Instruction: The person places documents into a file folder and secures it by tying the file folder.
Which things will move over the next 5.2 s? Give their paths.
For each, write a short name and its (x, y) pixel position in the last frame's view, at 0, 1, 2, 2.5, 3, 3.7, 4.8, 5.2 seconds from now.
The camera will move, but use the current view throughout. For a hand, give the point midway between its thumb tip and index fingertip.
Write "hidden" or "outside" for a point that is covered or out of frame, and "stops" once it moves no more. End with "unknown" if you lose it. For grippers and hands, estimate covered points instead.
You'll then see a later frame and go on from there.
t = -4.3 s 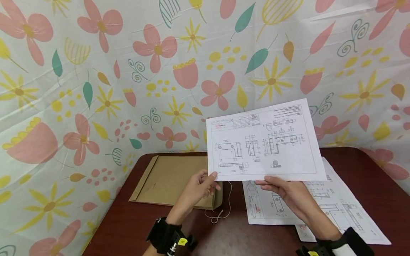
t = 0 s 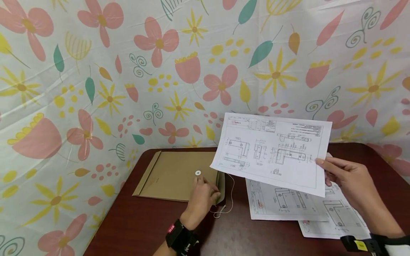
white technical drawing sheet: (272, 151) (273, 156) (269, 169) (259, 176) (255, 178) (245, 174) (233, 172) (230, 171)
left hand: (226, 193) (228, 192) (225, 185) stops
right hand: (324, 161) (324, 165) (313, 176) (302, 181) (300, 180) (286, 176) (265, 172) (259, 171)

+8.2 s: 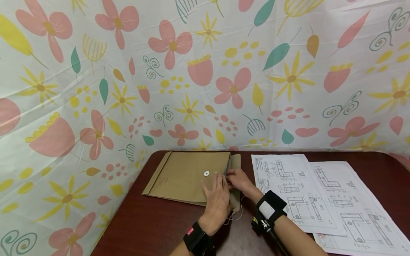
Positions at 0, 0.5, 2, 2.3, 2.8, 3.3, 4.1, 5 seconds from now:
left hand: (236, 190) (236, 191) (257, 192) (263, 193) (266, 190) (265, 187) (268, 188) (265, 184)
right hand: (231, 176) (230, 179) (294, 170) (308, 170) (330, 176) (331, 189) unknown

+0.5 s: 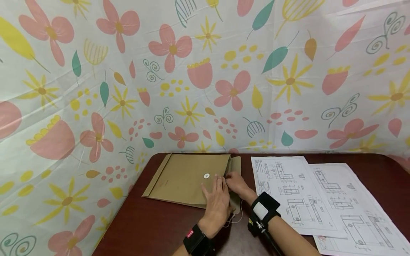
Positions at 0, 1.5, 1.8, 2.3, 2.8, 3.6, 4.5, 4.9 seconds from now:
left hand: (236, 193) (257, 194) (263, 195) (266, 192) (265, 189) (268, 190) (265, 186) (264, 189)
right hand: (230, 181) (293, 172) (307, 172) (330, 178) (331, 191) unknown

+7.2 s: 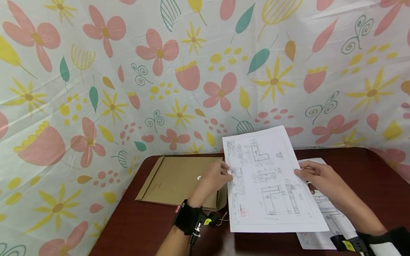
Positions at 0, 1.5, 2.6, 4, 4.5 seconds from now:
white technical drawing sheet: (267, 178) (254, 173) (261, 146) (263, 132) (261, 129)
left hand: (236, 174) (218, 169) (212, 160) (217, 154) (215, 149)
right hand: (300, 169) (288, 164) (286, 157) (273, 158) (273, 160)

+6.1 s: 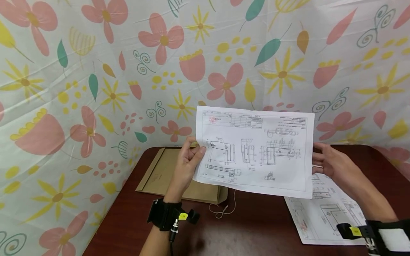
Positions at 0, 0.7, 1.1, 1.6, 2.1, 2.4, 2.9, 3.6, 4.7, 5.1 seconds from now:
white technical drawing sheet: (253, 151) (257, 152) (264, 148) (272, 146) (272, 149) (272, 150) (276, 149) (267, 154) (245, 161) (236, 160)
brown string-tie file folder: (182, 174) (182, 174) (182, 174) (182, 174) (182, 174) (174, 175) (174, 172) (173, 170) stops
left hand: (210, 145) (206, 145) (206, 147) (214, 168) (220, 176) (220, 181) (218, 177) (216, 169) stops
right hand: (320, 144) (308, 151) (315, 152) (322, 155) (322, 156) (321, 157) (324, 158) (310, 164) (286, 162) (277, 159)

